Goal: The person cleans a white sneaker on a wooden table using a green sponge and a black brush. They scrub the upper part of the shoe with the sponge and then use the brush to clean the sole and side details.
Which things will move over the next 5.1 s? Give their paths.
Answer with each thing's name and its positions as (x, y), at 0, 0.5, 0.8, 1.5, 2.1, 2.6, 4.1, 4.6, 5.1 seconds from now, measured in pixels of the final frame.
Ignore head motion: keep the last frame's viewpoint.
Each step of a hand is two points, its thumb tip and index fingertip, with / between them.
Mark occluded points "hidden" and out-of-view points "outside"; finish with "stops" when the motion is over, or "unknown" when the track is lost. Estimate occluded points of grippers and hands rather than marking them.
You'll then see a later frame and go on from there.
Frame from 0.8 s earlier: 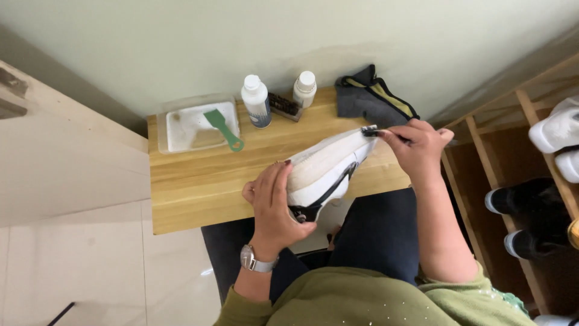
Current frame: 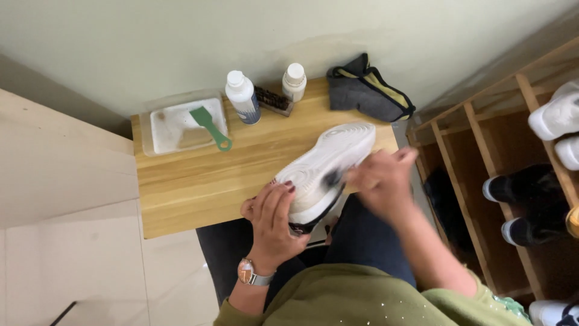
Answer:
white sneaker with black stripe: (323, 174) (320, 172) (318, 171) (313, 167) (312, 165) (310, 161) (317, 157) stops
small black cleaning brush: (345, 176) (360, 153) (358, 151) (360, 141) (355, 142) (360, 136) (344, 142) (338, 152) (346, 146)
left hand: (305, 215)/(292, 189) (310, 213)/(289, 185) (310, 213)/(281, 182) (307, 208)/(263, 175) (306, 209)/(262, 171) (297, 211)/(258, 165) (316, 202)/(266, 166) (317, 201)/(267, 167) (310, 203)/(269, 168)
right hand: (344, 173)/(349, 172) (353, 156)/(359, 160) (354, 150)/(358, 159) (353, 141)/(361, 144) (356, 136)/(364, 140) (363, 129)/(368, 133) (338, 143)/(347, 147) (334, 151)/(340, 157) (345, 150)/(345, 156)

